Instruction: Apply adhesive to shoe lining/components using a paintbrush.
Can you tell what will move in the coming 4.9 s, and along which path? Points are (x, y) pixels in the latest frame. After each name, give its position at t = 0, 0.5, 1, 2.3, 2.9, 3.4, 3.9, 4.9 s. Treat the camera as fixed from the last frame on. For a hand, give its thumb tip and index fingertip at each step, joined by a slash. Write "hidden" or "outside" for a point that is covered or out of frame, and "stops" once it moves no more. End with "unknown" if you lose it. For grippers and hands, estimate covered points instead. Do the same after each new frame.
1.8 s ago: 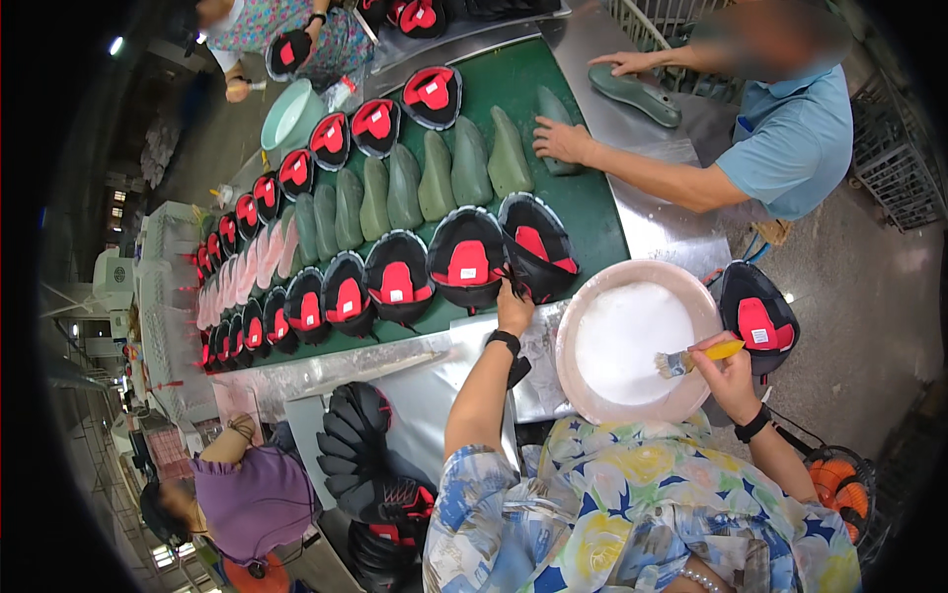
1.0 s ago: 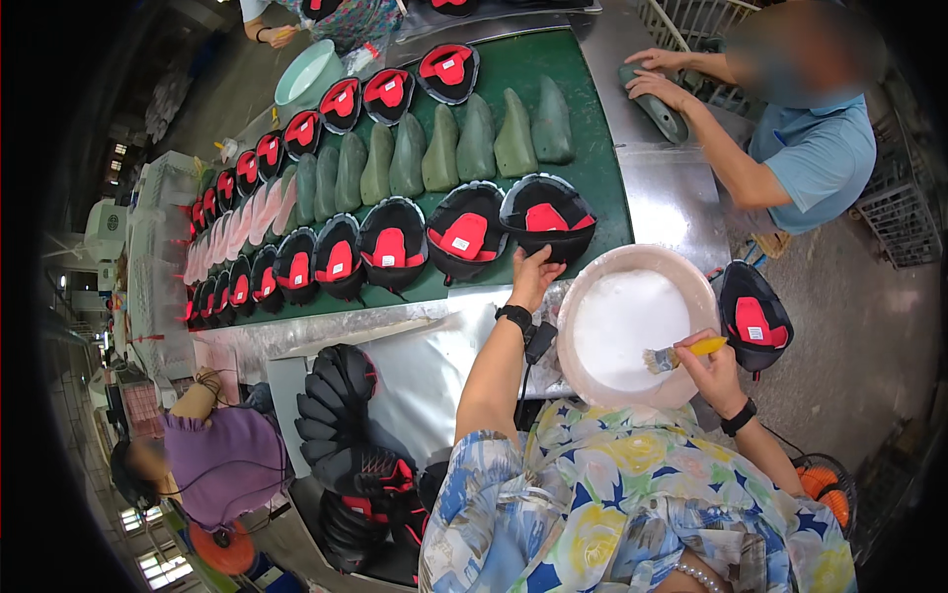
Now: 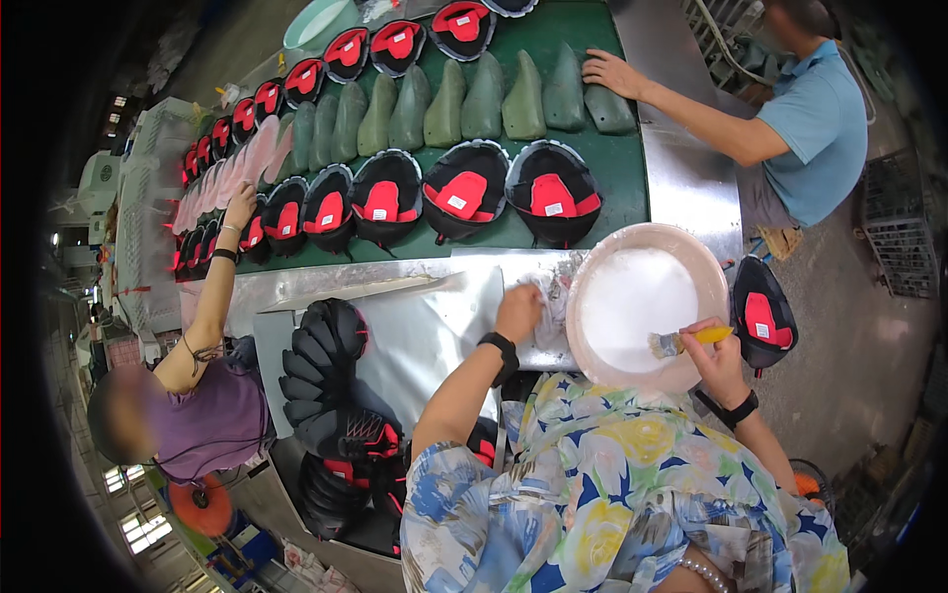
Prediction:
yellow-handled paintbrush: (690, 339) (689, 338) (695, 332) (678, 316) (666, 330) (668, 296) (690, 294) (682, 325)
black shoe upper with red lining: (353, 434) (353, 434) (353, 434) (352, 438) (366, 407) (386, 346) (571, 310) (696, 294)
crumpled white rag: (550, 301) (553, 256) (551, 269) (572, 299) stops
left hand: (538, 303)/(536, 297) (542, 232)/(547, 225) (541, 239)/(540, 242) (327, 431)/(323, 449) (389, 386)/(349, 381) (338, 350)/(334, 332) (503, 278)/(499, 246) (594, 279)/(593, 237)
right hand: (687, 337)/(692, 332) (686, 335)/(691, 332) (691, 330)/(697, 327) (683, 314)/(683, 312) (664, 330)/(668, 325) (660, 297)/(664, 297) (682, 306)/(686, 295) (680, 317)/(672, 325)

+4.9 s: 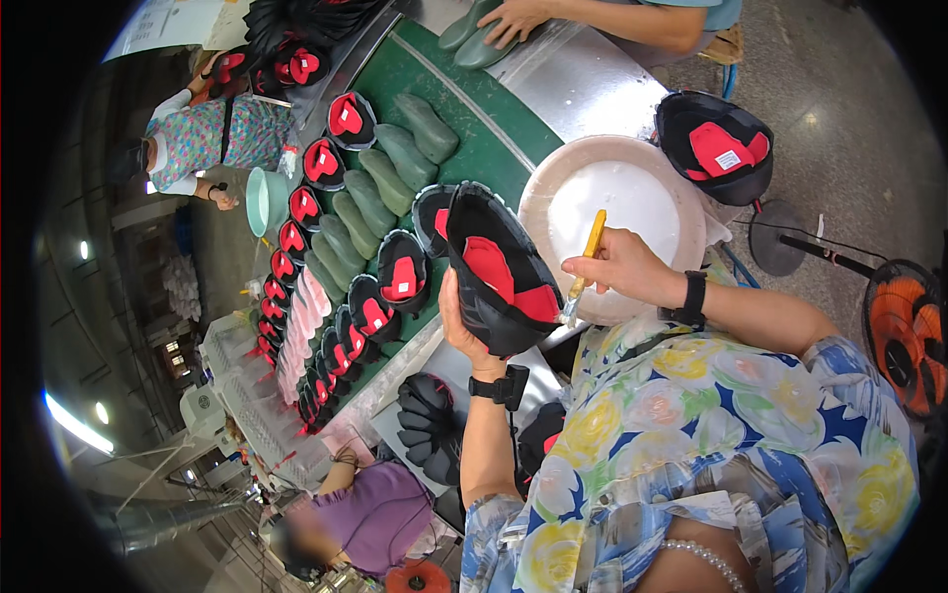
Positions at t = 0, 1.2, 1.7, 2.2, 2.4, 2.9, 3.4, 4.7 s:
yellow-handled paintbrush: (585, 264) (593, 202) (590, 172) (660, 184) (679, 199) (711, 189) (704, 198) (656, 197)
black shoe upper with red lining: (501, 270) (552, 289) (552, 288) (478, 216) (486, 167) (482, 196) stops
left hand: (477, 291)/(447, 268) (517, 283)/(518, 264) (507, 286)/(505, 270) (480, 252)/(454, 244) (507, 207)/(459, 197) (473, 218)/(495, 229) (467, 243)/(465, 271) (660, 326)/(671, 318)
right hand: (567, 265)/(583, 268) (587, 226)/(596, 209) (588, 194)/(597, 176) (654, 183)/(661, 179) (672, 197)/(680, 192) (706, 185)/(711, 183) (698, 195)/(704, 193) (646, 187)/(649, 187)

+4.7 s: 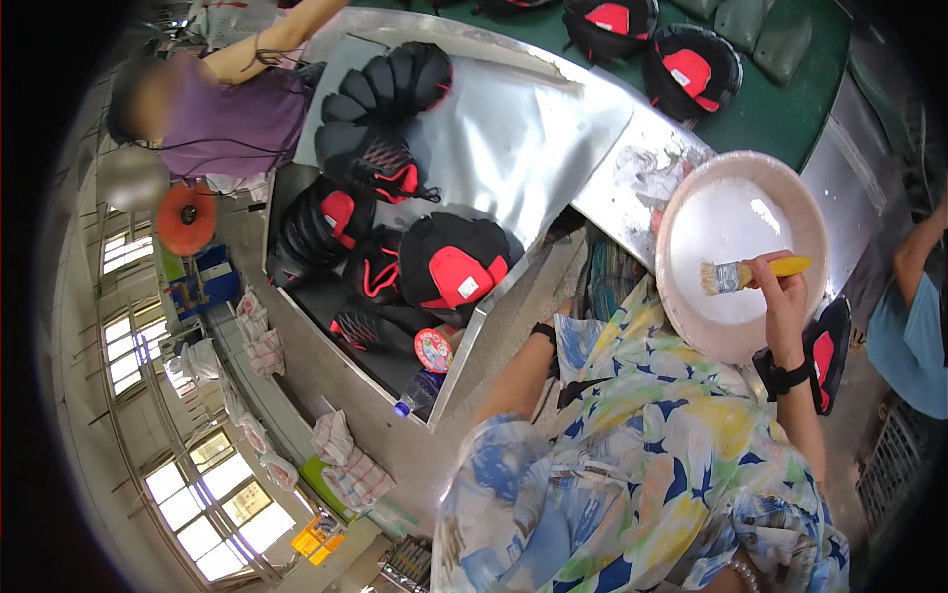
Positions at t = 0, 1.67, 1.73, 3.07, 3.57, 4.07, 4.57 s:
yellow-handled paintbrush: (752, 273) (720, 209) (705, 217) (785, 260) (796, 287) (799, 279) (779, 256)
black shoe upper with red lining: (456, 264) (556, 152) (564, 149) (710, 181) (697, 159) (689, 270) (698, 242)
left hand: (585, 292)/(597, 300) (533, 158)/(562, 138) (527, 144)/(559, 127) (660, 127)/(679, 121) (650, 80)/(671, 73) (657, 165)/(676, 153) (654, 135)/(672, 123)
right hand: (763, 262)/(759, 263) (713, 209)/(722, 217) (700, 221)/(711, 223) (789, 255)/(785, 253) (795, 288)/(796, 278) (778, 289)/(800, 282) (779, 255)/(783, 254)

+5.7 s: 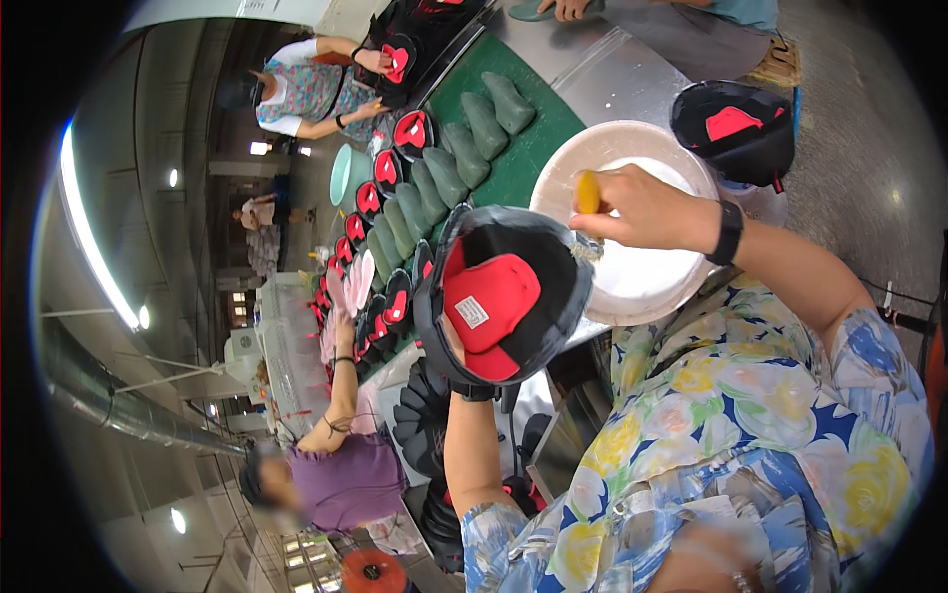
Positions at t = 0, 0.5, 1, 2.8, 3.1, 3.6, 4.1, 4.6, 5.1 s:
yellow-handled paintbrush: (588, 212) (592, 221) (633, 203) (633, 248) (600, 152) (606, 148) (609, 194) (604, 180) (543, 204)
black shoe upper with red lining: (504, 294) (463, 249) (451, 191) (488, 180) stops
black shoe upper with red lining: (426, 448) (426, 448) (426, 448) (443, 343) (515, 284) (523, 237) (508, 227) (525, 248) hidden
left hand: (457, 295)/(461, 275) (463, 286)/(467, 269) (503, 217)/(487, 209) (430, 371)/(410, 352) (481, 276)/(474, 249) (501, 242)/(499, 217) (533, 239)/(531, 218) (512, 254)/(511, 236) unknown
right hand: (579, 223)/(591, 209) (585, 235)/(590, 219) (629, 203)/(633, 196) (641, 262)/(639, 247) (600, 169)/(603, 151) (594, 154)/(619, 144) (594, 188)/(615, 195) (596, 190)/(601, 174) (548, 230)/(551, 208)

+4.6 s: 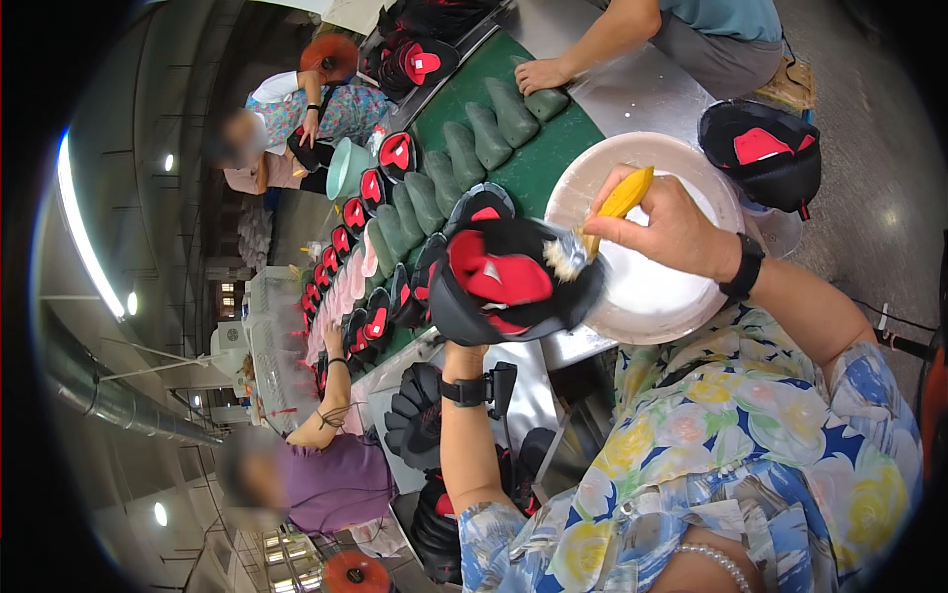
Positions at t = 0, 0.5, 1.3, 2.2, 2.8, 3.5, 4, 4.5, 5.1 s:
yellow-handled paintbrush: (598, 222) (536, 245) (610, 224) (607, 235) (665, 232) (656, 212) (654, 239) (652, 211) (643, 205)
black shoe upper with red lining: (515, 282) hidden hidden (485, 280) (495, 204) (494, 215) stops
black shoe upper with red lining: (419, 442) (419, 442) (419, 442) (419, 442) (419, 442) (444, 424) (454, 402) (514, 361) (463, 347)
right hand: (590, 234)/(595, 215) (539, 272)/(543, 249) (604, 245)/(606, 229) (603, 245)/(610, 230) (663, 229)/(669, 223) (649, 207)/(657, 206) (644, 251)/(654, 238) (639, 219)/(650, 210) (638, 222)/(643, 206)

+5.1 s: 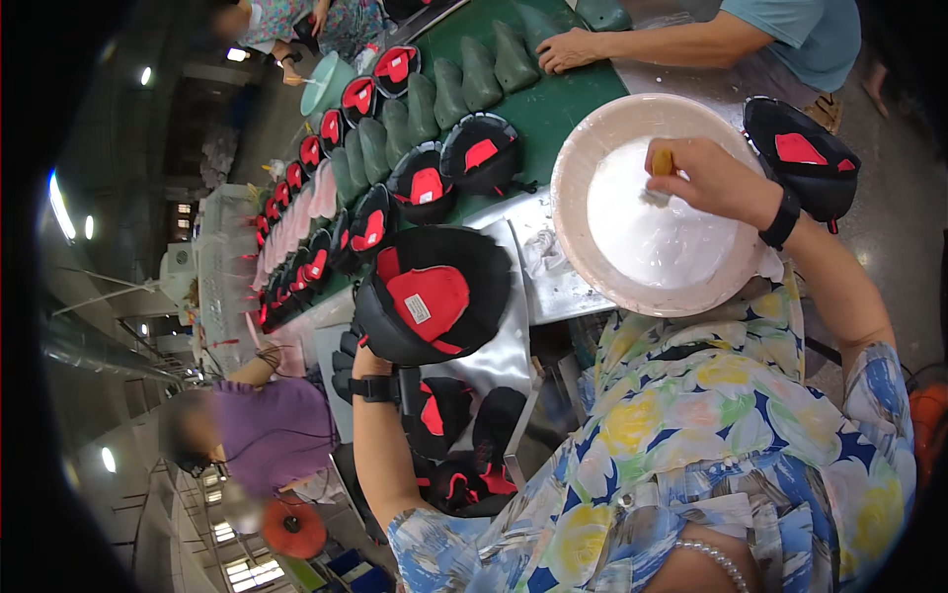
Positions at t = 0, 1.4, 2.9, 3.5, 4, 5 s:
yellow-handled paintbrush: (659, 173) (636, 187) (664, 172) (658, 192) (654, 215) (692, 166)
black shoe upper with red lining: (432, 294) hidden hidden hidden hidden (509, 136)
right hand: (652, 189)/(659, 175) (624, 180)/(628, 180) (655, 196)/(667, 172) (642, 212)/(660, 191) (643, 242)/(653, 224) (692, 163)/(699, 160)

